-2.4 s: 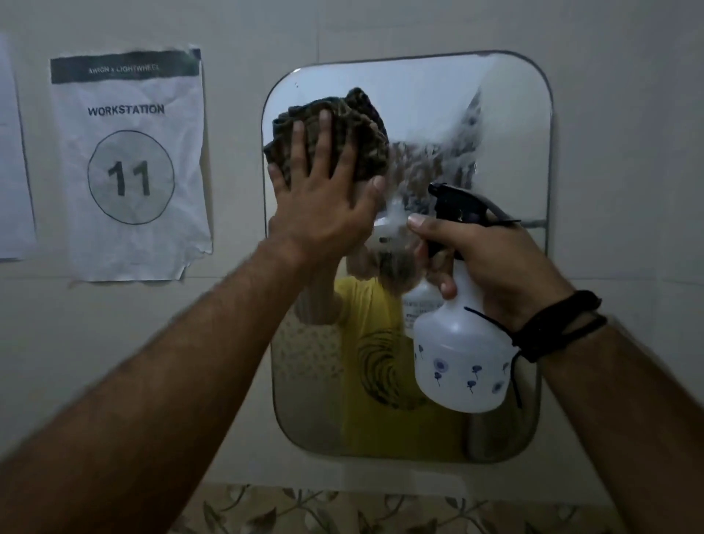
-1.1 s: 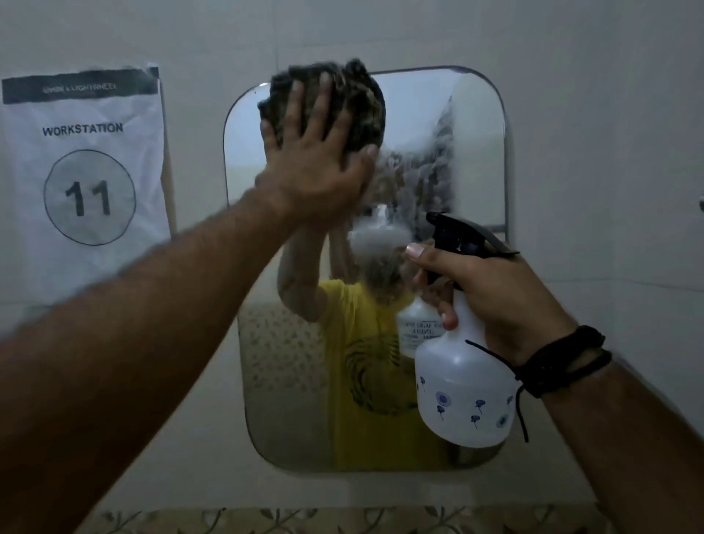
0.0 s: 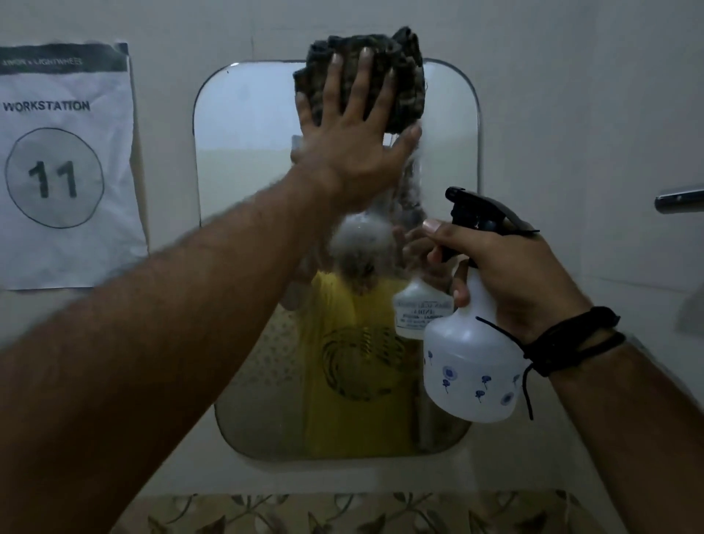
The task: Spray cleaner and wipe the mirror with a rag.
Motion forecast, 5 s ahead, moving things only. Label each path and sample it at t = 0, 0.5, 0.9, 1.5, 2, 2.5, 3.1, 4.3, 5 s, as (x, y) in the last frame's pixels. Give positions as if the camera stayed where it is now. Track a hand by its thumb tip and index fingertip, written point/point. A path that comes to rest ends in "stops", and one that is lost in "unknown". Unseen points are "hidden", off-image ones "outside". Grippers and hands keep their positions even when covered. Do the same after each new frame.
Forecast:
dark patterned rag: (361, 81) (344, 131) (317, 170) (327, 261) (337, 329) (340, 364) (382, 370) (353, 158) (383, 81)
white spray bottle with black trigger: (472, 333) (461, 339) (438, 353) (436, 386) (450, 405) (463, 438) (503, 498) (530, 441) (533, 423)
left hand: (412, 129)/(390, 70) (387, 181)/(370, 120) (366, 217)/(346, 156) (375, 313)/(352, 251) (381, 385)/(359, 322) (385, 419)/(359, 357) (419, 416)/(405, 362) (402, 199)/(380, 145) (437, 128)/(414, 70)
right hand: (431, 223)/(429, 236) (420, 229)/(419, 241) (398, 242)/(397, 254) (394, 279)/(391, 293) (405, 299)/(401, 312) (417, 330)/(409, 326) (453, 381)/(448, 382) (478, 316)/(482, 331) (485, 303)/(488, 327)

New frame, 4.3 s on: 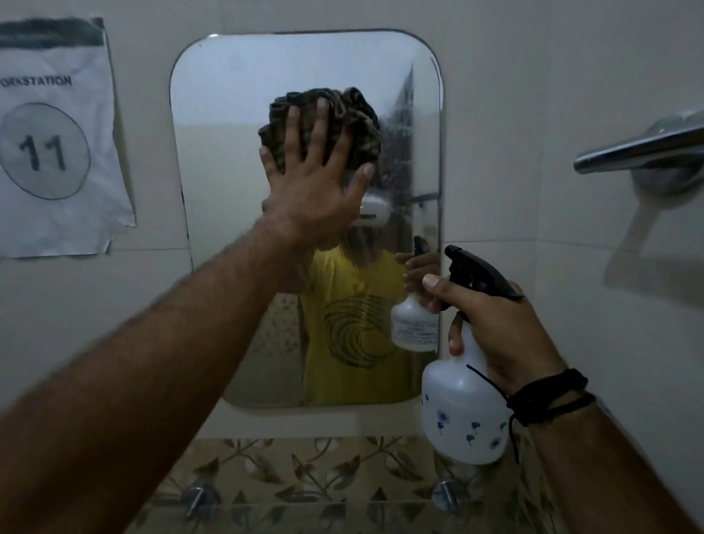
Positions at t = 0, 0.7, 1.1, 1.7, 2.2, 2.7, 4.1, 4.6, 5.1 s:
dark patterned rag: (321, 130) (348, 54) (380, 96) (412, 97) (422, 166) (419, 313) (375, 400) (306, 409) (255, 394)
white spray bottle with black trigger: (466, 378) (471, 363) (478, 365) (482, 361) (490, 383) (491, 390) (417, 498) (356, 488) (318, 488)
left hand: (368, 169)/(348, 118) (399, 101)/(379, 43) (426, 142)/(414, 82) (445, 149)/(443, 91) (445, 216)/(448, 163) (434, 363)/(448, 314) (382, 459)/(398, 403) (308, 470)/(319, 411) (288, 454)/(265, 407)
right hand: (430, 274)/(431, 286) (436, 263)/(438, 284) (445, 265)/(448, 289) (452, 259)/(453, 283) (465, 285)/(468, 290) (461, 288)/(463, 308) (387, 390)/(392, 403) (333, 384)/(337, 389) (295, 387)/(299, 398)

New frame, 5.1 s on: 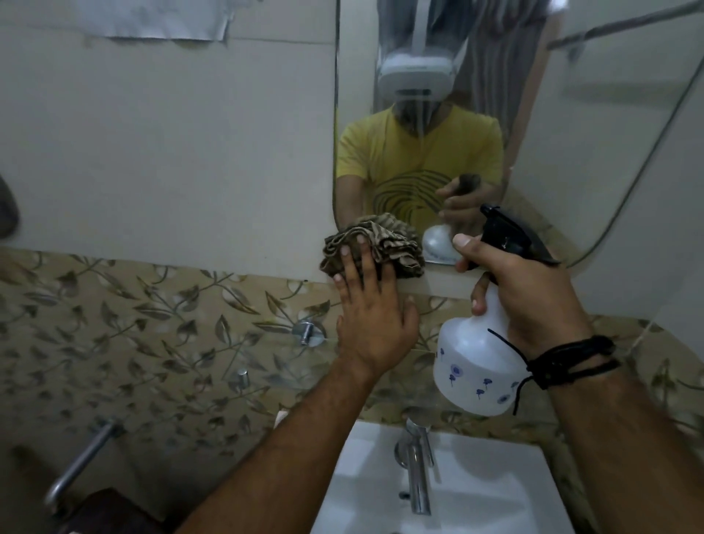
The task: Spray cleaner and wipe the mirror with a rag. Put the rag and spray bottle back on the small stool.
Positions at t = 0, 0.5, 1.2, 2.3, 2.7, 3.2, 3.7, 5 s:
dark patterned rag: (373, 247) (352, 184) outside outside outside outside (512, 268) (166, 435)
white spray bottle with black trigger: (484, 335) (482, 292) (547, 156) outside outside (670, 309) (670, 375) outside
left hand: (406, 306)/(384, 260) (393, 229)/(367, 184) (420, 14)/outside outside outside (670, 68)/outside (480, 314)/(517, 293) (162, 473)/(186, 420)
right hand: (460, 236)/(461, 249) (438, 191)/(442, 209) outside/(494, 9) outside (664, 134)/(662, 149) (641, 180)/(636, 201) (644, 233)/(632, 252) (214, 455)/(276, 490)

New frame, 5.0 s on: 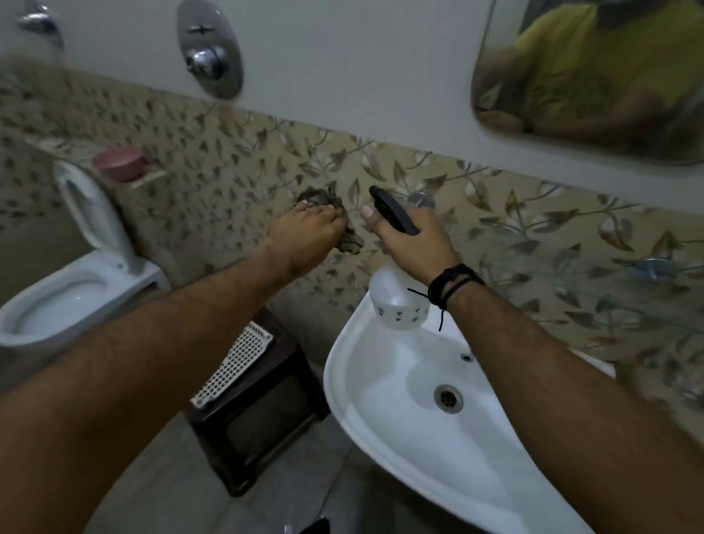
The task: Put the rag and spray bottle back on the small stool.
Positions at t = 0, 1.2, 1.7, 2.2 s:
dark patterned rag: (328, 217) (186, 348) (199, 362) (201, 362)
white spray bottle with black trigger: (398, 275) (233, 328) stops
left hand: (324, 235)/(338, 215) (191, 354)/(199, 345) (209, 367)/(211, 356) (219, 377)/(215, 358)
right hand: (365, 207)/(394, 243) (215, 313)/(235, 314) (232, 319)/(235, 318) (242, 327)/(246, 321)

